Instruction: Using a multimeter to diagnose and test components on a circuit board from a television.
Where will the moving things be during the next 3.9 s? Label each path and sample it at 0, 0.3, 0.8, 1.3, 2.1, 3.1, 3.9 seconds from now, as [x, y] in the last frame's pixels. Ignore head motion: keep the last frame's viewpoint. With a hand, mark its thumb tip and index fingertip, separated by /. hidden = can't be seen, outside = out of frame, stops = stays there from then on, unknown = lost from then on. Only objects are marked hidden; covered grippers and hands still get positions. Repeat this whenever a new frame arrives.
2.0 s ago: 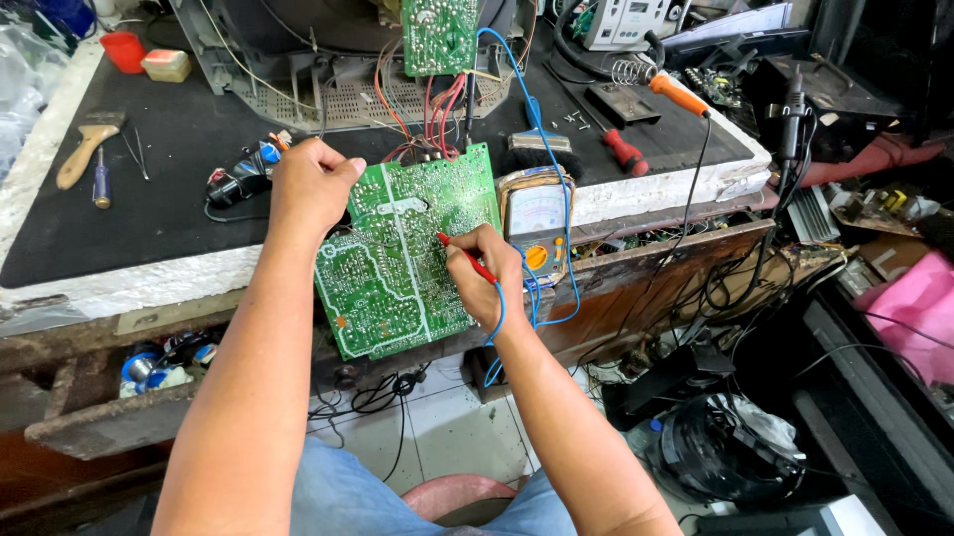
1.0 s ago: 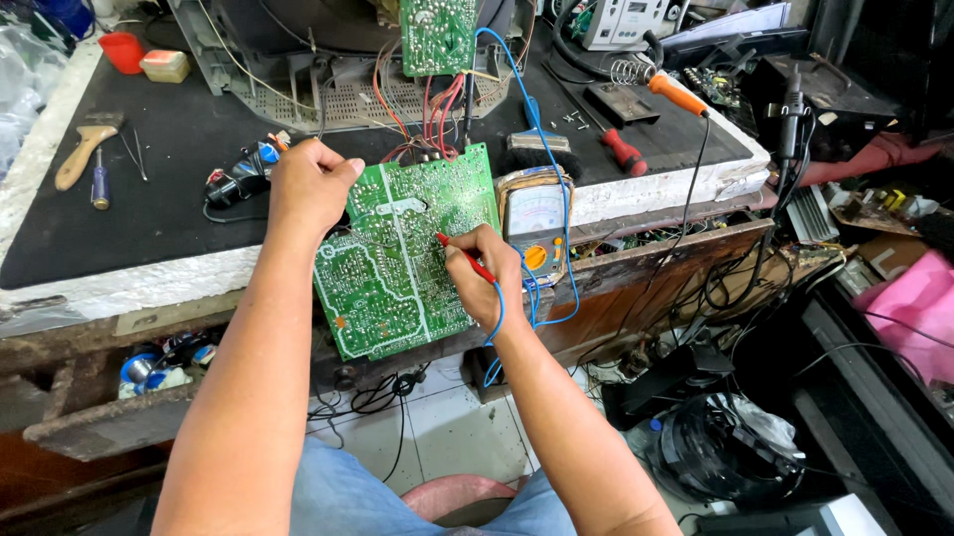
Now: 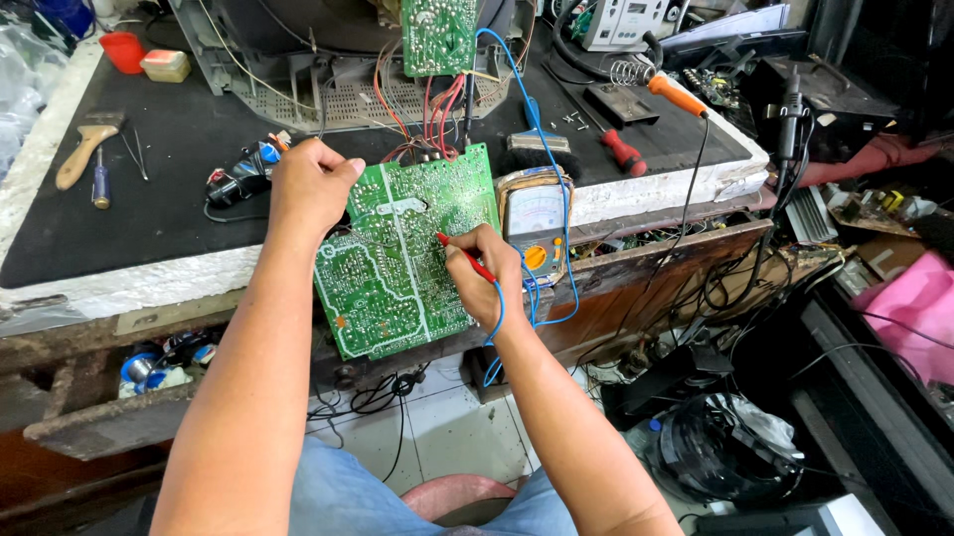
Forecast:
left hand: [352, 163]/[347, 168] [353, 164]/[347, 168] [353, 165]/[347, 169] [353, 165]/[348, 168] [341, 368]/[342, 366] [348, 360]/[350, 357] [351, 359]/[355, 358]

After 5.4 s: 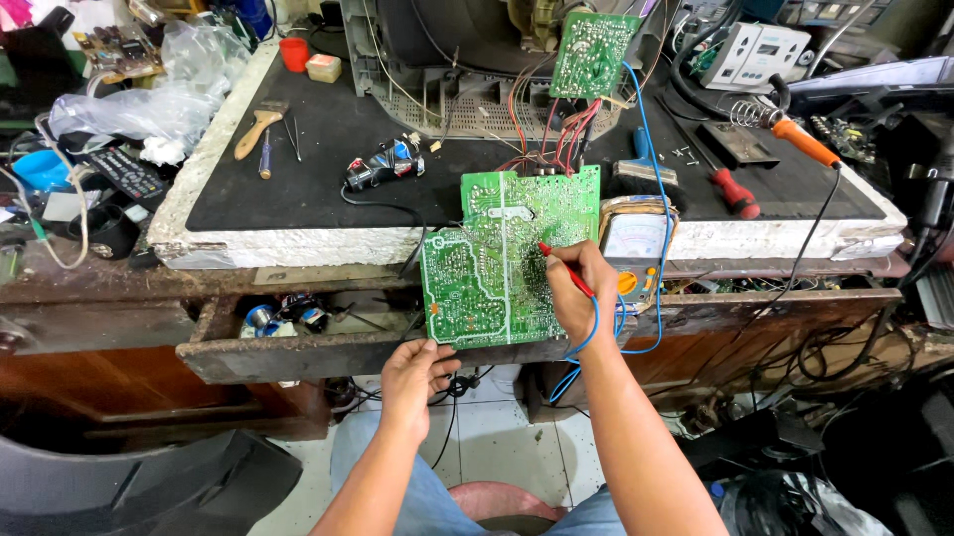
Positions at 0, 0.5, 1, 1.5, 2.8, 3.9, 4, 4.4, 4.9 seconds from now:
red test probe with blue lead: [571, 272] [570, 273] [572, 272] [572, 272] [572, 273] [606, 283] [677, 289] [654, 293] [645, 287]
right hand: [555, 261]/[553, 256] [556, 260]/[554, 256] [556, 260]/[554, 255] [557, 260]/[555, 256] [558, 261]/[555, 256] [590, 257]/[589, 267] [655, 250]/[647, 274] [636, 281]/[639, 291] [620, 272]/[624, 284]

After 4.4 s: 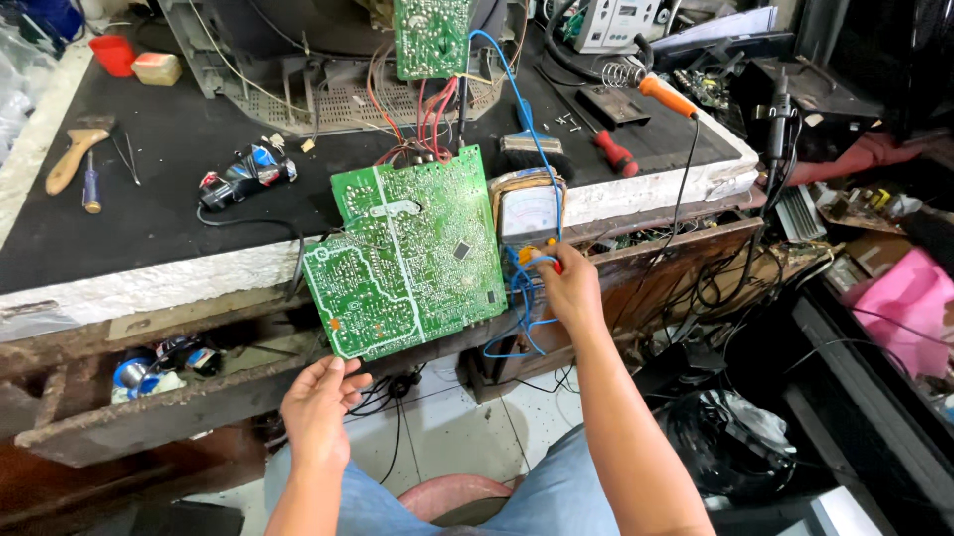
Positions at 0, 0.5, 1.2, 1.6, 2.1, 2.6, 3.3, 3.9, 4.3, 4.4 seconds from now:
red test probe with blue lead: [555, 265] [544, 261] [514, 258] [522, 263] [593, 298] [569, 297] [568, 272] [537, 260] [539, 270] [537, 271]
left hand: [340, 361]/[343, 360] [339, 362]/[341, 361] [342, 361]/[343, 362] [343, 362]/[344, 362] [453, 318]/[449, 315] [542, 193]/[539, 166] [543, 188]/[548, 174] stops
right hand: [537, 257]/[542, 266] [519, 251]/[526, 262] [510, 262]/[511, 243] [519, 267]/[515, 242] [574, 296]/[577, 288] [557, 296]/[557, 280] [552, 273]/[560, 265] [532, 265]/[537, 262] [535, 274]/[538, 265] [536, 275]/[540, 266]

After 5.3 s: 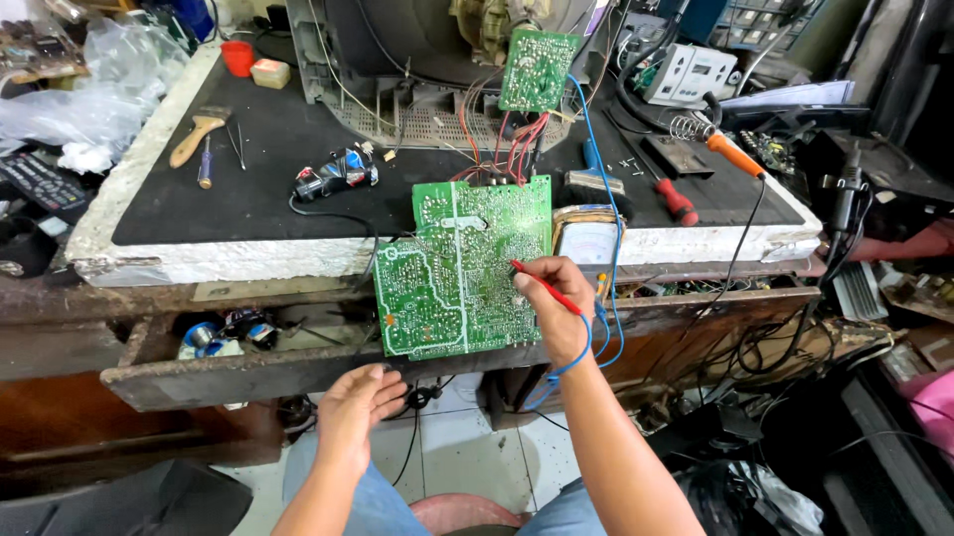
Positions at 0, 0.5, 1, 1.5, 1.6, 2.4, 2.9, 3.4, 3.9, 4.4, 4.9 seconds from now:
red test probe with blue lead: [550, 290] [536, 288] [532, 285] [527, 278] [528, 277] [525, 274] [523, 270] stops
right hand: [521, 278]/[528, 272] [508, 275]/[512, 271] [504, 274]/[507, 268] [511, 271]/[507, 257] [511, 270]/[510, 256] [511, 270]/[510, 256] [508, 265]/[509, 251] [502, 261]/[500, 246] [500, 264]/[500, 249] [502, 262]/[501, 246] [510, 261]/[507, 248]

